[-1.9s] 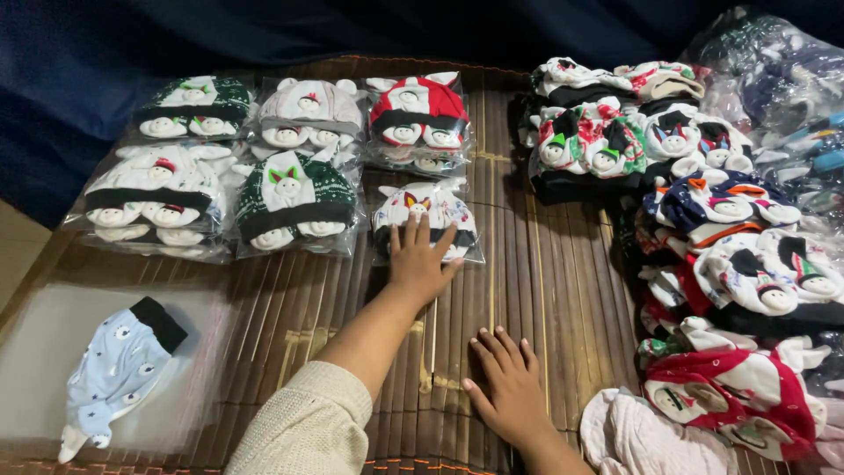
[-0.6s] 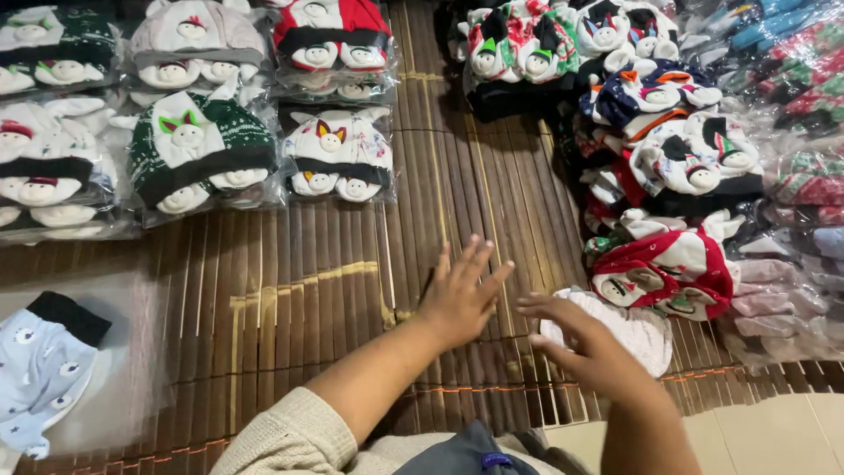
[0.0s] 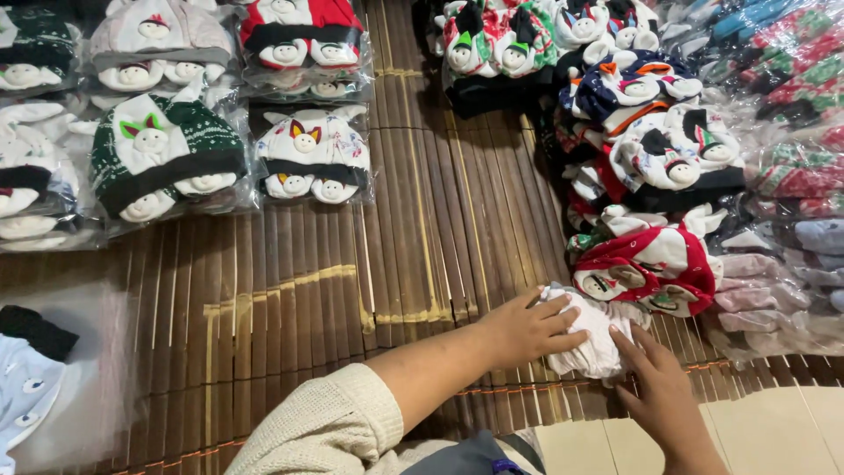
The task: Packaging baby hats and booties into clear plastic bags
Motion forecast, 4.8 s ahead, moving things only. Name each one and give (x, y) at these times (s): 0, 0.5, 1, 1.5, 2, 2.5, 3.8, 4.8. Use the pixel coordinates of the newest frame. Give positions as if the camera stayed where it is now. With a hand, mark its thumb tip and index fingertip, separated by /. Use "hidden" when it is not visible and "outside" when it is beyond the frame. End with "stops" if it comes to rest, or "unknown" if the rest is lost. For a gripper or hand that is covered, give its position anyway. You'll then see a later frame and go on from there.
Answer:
pale pink baby hat with ears: (593, 336) (560, 348) (416, 291) (357, 275) (357, 283) (362, 282) (372, 297) (366, 295)
pale pink bootie with green-hatted snowman: hidden hidden (385, 313) (344, 301) (339, 302) (339, 302) (266, 303) (266, 302)
pale pink bootie with red-hatted snowman: hidden hidden (433, 323) (385, 296) (379, 298) (382, 299) (448, 277) (445, 278)
left hand: (546, 345)/(583, 333) (524, 340)/(534, 315) (373, 264)/(382, 269) (327, 286)/(301, 258) (363, 300)/(347, 260) (364, 310)/(346, 266) (270, 345)/(279, 301) (338, 331)/(339, 315)
right hand: (620, 392)/(614, 333) (583, 363)/(575, 338) (450, 293)/(452, 264) (398, 270)/(409, 247) (368, 307)/(359, 264) (376, 335)/(362, 276) (460, 326)/(433, 292) (398, 345)/(389, 312)

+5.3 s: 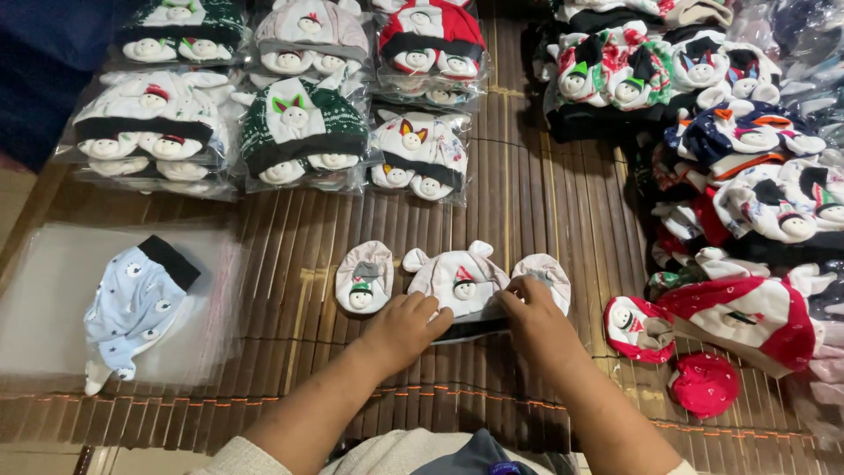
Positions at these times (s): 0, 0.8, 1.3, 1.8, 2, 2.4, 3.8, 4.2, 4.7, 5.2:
pale pink baby hat with ears: (458, 290) (456, 281) (455, 289) (453, 282) (460, 290) (460, 290) (469, 283) (476, 284) (475, 290) (467, 292)
pale pink bootie with red-hatted snowman: (543, 281) (543, 281) (543, 281) (543, 281) (547, 277) (542, 284) (494, 322) (499, 323) (492, 336) (491, 339)
left hand: (438, 311)/(446, 312) (419, 301)/(427, 287) (408, 317)/(432, 289) (438, 323)/(459, 291) (440, 324)/(467, 280) (442, 323)/(468, 279) (479, 299)/(488, 272) (478, 307)/(489, 287) (460, 328)/(484, 305) (437, 334)/(465, 310)
right hand: (512, 317)/(500, 297) (506, 317)/(483, 299) (499, 359)/(479, 309) (473, 320)/(455, 271) (515, 330)/(508, 269) (539, 331)/(531, 280) (468, 365)/(466, 325) (485, 342)/(487, 327) (511, 355)/(506, 326) (516, 338)/(499, 306)

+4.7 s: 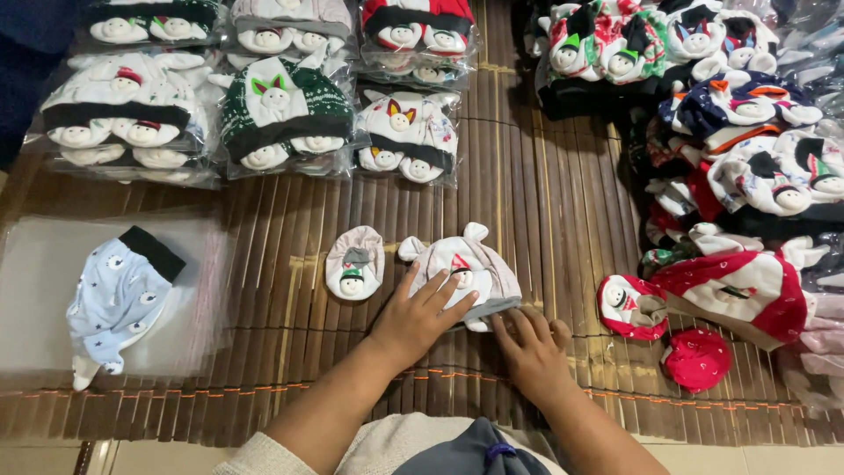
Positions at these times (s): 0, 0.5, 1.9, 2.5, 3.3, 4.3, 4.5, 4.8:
pale pink baby hat with ears: (464, 277) (456, 279) (464, 283) (446, 292) (454, 281) (446, 279) stops
pale pink bootie with green-hatted snowman: (355, 263) (355, 263) (359, 264) (461, 265) (428, 314) (421, 325) (420, 327) (416, 330)
left hand: (450, 315)/(473, 291) (427, 323)/(454, 297) (417, 334)/(414, 314) (414, 329)/(427, 298) (419, 287)/(419, 280) (405, 320)/(410, 301) (407, 327)/(409, 307) (391, 321)/(397, 307)
right hand: (502, 341)/(496, 312) (506, 323)/(487, 292) (359, 306)/(347, 260) (497, 266)/(473, 250) (435, 356)/(417, 319) (406, 342)/(423, 321) (406, 344)/(432, 334) (420, 351)/(421, 330)

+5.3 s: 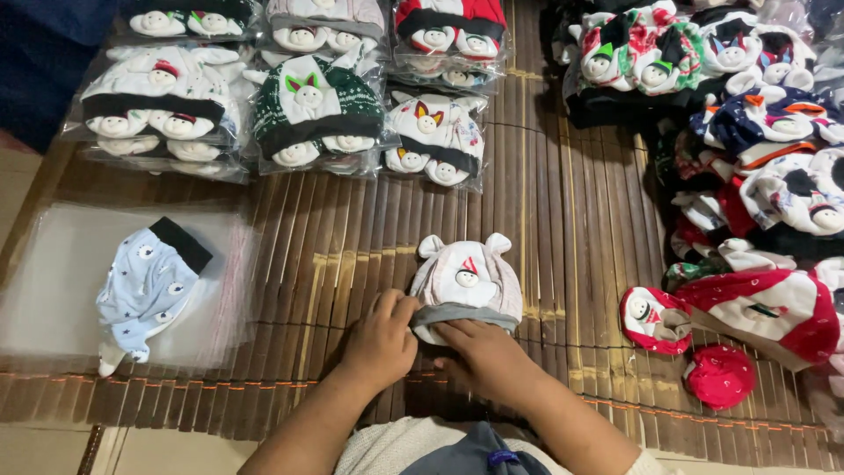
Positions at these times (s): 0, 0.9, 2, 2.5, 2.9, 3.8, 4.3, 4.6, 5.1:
pale pink baby hat with ears: (467, 284) (467, 283) (466, 273) (463, 270) (466, 275) (455, 283) (443, 291) stops
left hand: (403, 331)/(415, 311) (429, 343)/(439, 332) (462, 280)/(453, 234) (462, 271)/(440, 228) (457, 271)/(444, 233) (420, 306)/(398, 254) (239, 327)/(217, 319) (204, 322)/(206, 309) (212, 323)/(198, 313)
right hand: (441, 365)/(436, 324) (499, 356)/(495, 339) (463, 296)/(462, 261) (459, 301)/(463, 265) (477, 297)/(473, 255) (469, 294)/(474, 252) (485, 301)/(474, 265) (470, 274)/(460, 248) (352, 315)/(344, 305)

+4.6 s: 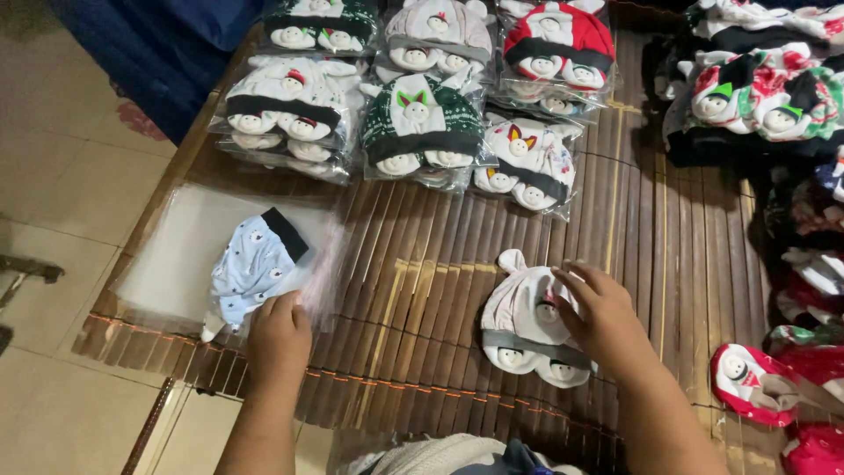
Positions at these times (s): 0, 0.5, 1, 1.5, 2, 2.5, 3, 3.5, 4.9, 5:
pale pink baby hat with ears: (535, 314) (535, 314) (535, 314) (535, 314) (535, 314) (535, 314) (544, 316) (556, 316) (577, 310) (573, 308)
clear plastic bag: hidden (296, 295) (256, 273) (255, 271) (354, 288) (386, 310) (388, 318) (397, 318) stops
left hand: (297, 309)/(300, 298) (302, 311)/(293, 301) (293, 302)/(294, 299) (303, 293)/(293, 275) (310, 291)/(293, 269) (385, 306)/(359, 271) (467, 346)/(496, 312) (505, 345)/(519, 318) (585, 359)/(579, 359) (579, 373)/(579, 351)
right hand: (557, 300)/(550, 271) (439, 323)/(431, 312) (324, 324)/(313, 281) (341, 290)/(329, 289) (445, 299)/(433, 304) (522, 320)/(521, 295) (569, 339)/(597, 338) (570, 345)/(594, 315) (564, 364)/(570, 322) (558, 367)/(567, 325)

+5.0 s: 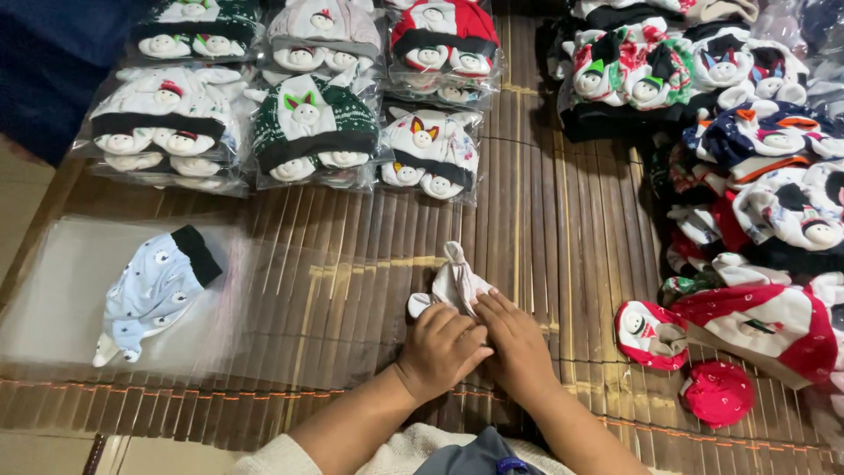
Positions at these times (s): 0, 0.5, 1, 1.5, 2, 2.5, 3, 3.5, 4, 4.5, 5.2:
pale pink baby hat with ears: (459, 288) (460, 298) (505, 284) (516, 287) (512, 293) (490, 321) (450, 338) (463, 302) (457, 301) (450, 310) (459, 286)
clear plastic bag: (310, 321) (310, 318) (330, 293) (343, 276) (348, 271) (349, 265) (352, 265) (355, 271) (376, 280) (372, 278) (414, 274)
left hand: (488, 348)/(484, 328) (399, 363)/(377, 334) (389, 346)/(394, 324) (382, 339)/(403, 305) (380, 333)/(393, 313) (381, 321)/(388, 299) (395, 321)/(397, 292) (405, 332)/(415, 306) (434, 340)/(444, 315) (427, 343)/(432, 294) (479, 357)/(492, 310)
right hand: (472, 346)/(476, 304) (482, 338)/(477, 302) (534, 331)/(534, 288) (548, 336)/(545, 291) (544, 340)/(539, 295) (544, 370)/(520, 317) (493, 367)/(477, 323) (496, 342)/(490, 300) (478, 346)/(482, 305) (475, 373)/(474, 304) (495, 351)/(499, 309)

